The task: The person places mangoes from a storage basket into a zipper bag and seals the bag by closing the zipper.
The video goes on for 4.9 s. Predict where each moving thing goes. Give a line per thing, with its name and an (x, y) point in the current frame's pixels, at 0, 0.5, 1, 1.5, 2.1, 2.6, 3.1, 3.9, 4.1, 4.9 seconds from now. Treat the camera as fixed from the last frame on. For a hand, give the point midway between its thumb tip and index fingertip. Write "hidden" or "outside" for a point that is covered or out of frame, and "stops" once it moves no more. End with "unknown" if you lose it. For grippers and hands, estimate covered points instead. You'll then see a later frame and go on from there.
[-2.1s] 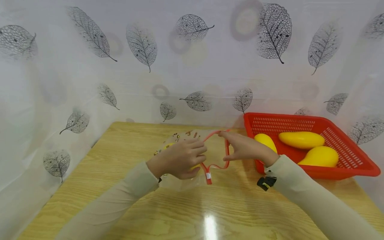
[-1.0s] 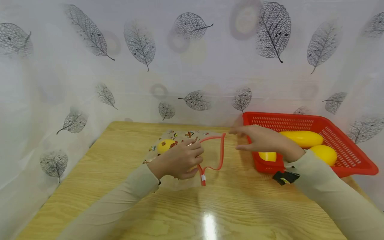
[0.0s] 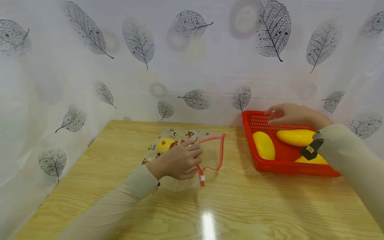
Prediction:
yellow mango: (299, 137) (299, 137) (299, 137) (299, 137) (297, 137) (295, 137) (289, 138) (287, 140) stops
right hand: (267, 120) (281, 118) (287, 126) (292, 129) (296, 133) (297, 133) (290, 134) (288, 137) (286, 137) (284, 138)

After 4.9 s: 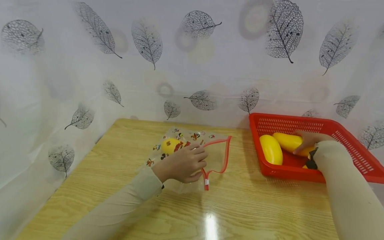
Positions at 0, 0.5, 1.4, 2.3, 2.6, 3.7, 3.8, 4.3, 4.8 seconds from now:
yellow mango: (295, 144) (295, 144) (294, 143) (294, 144) (294, 144) (294, 144) (295, 143) (297, 141) (302, 139)
right hand: (293, 142) (294, 143) (292, 143) (293, 144) (293, 143) (292, 145) (292, 144) (295, 141) (301, 140)

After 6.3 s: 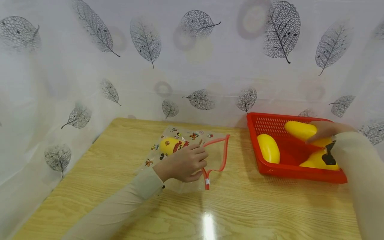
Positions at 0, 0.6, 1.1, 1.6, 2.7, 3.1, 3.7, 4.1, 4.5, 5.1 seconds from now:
yellow mango: (308, 133) (312, 130) (316, 127) (318, 123) (308, 119) (300, 118) (285, 120) (276, 122) (271, 125) (264, 130)
right hand: (307, 135) (309, 132) (315, 129) (316, 127) (304, 121) (295, 122) (283, 123) (275, 126) (270, 129) (264, 133)

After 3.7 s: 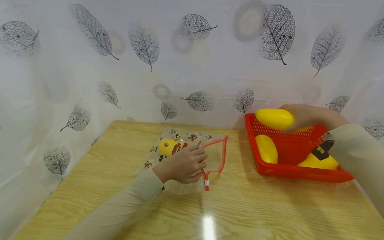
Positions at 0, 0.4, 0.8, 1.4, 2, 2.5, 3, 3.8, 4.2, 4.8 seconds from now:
yellow mango: (282, 121) (273, 123) (268, 125) (261, 130) (255, 135) (247, 140) (237, 146) (230, 154) (225, 156) (220, 159)
right hand: (280, 124) (272, 127) (267, 129) (261, 133) (256, 139) (248, 144) (238, 149) (232, 156) (228, 158) (222, 161)

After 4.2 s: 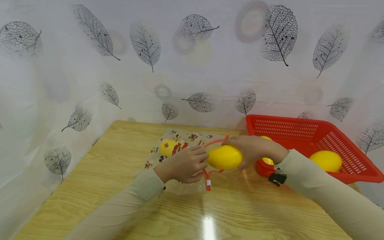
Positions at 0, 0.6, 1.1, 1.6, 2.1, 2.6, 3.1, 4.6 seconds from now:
clear printed bag with red zipper: (189, 160) (189, 160) (189, 160) (187, 160) (187, 160) (186, 159) (183, 157) (191, 131)
yellow mango: (175, 153) (175, 153) (175, 153) (175, 153) (175, 153) (171, 151) (169, 151) (177, 146)
yellow mango: (226, 157) (221, 161) (217, 163) (217, 165) (217, 165) (214, 161) (211, 159) (187, 147)
left hand: (203, 171) (203, 170) (203, 169) (202, 169) (202, 168) (202, 169) (201, 166) (193, 134)
right hand: (230, 159) (224, 162) (220, 164) (219, 160) (221, 161) (221, 154) (220, 150) (220, 114)

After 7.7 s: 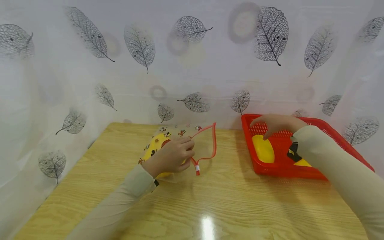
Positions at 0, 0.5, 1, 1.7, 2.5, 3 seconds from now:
yellow mango: (263, 149) (263, 149) (264, 149) (265, 149) (271, 151) (274, 152)
right hand: (256, 134) (258, 143) (259, 146) (263, 146) (270, 146) (275, 146)

